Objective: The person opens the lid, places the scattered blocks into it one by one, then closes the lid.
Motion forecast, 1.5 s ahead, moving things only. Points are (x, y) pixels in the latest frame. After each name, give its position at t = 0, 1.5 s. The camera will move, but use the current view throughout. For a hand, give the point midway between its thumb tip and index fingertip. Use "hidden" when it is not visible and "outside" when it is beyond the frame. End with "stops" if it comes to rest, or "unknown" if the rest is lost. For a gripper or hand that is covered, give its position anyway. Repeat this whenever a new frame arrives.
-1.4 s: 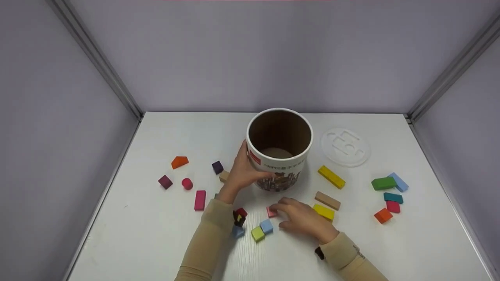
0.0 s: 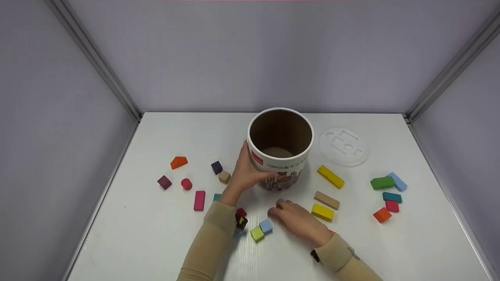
pink cube: (272, 212) (283, 154)
right hand: (271, 217) (286, 139)

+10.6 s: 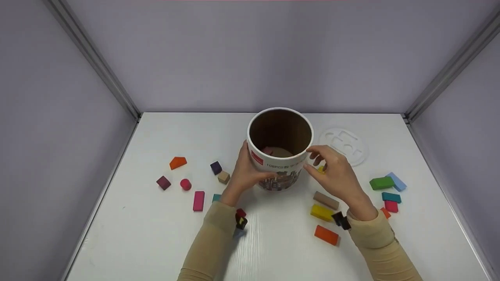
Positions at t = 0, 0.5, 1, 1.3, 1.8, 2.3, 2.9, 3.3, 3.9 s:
long orange rectangular block: (326, 235) (326, 235) (326, 235) (326, 235) (323, 234) (321, 232) (318, 191) (310, 162) (299, 133)
right hand: (305, 159) (314, 192) (316, 227) (315, 235) (318, 238) (315, 234) (311, 193) (303, 162) (295, 133)

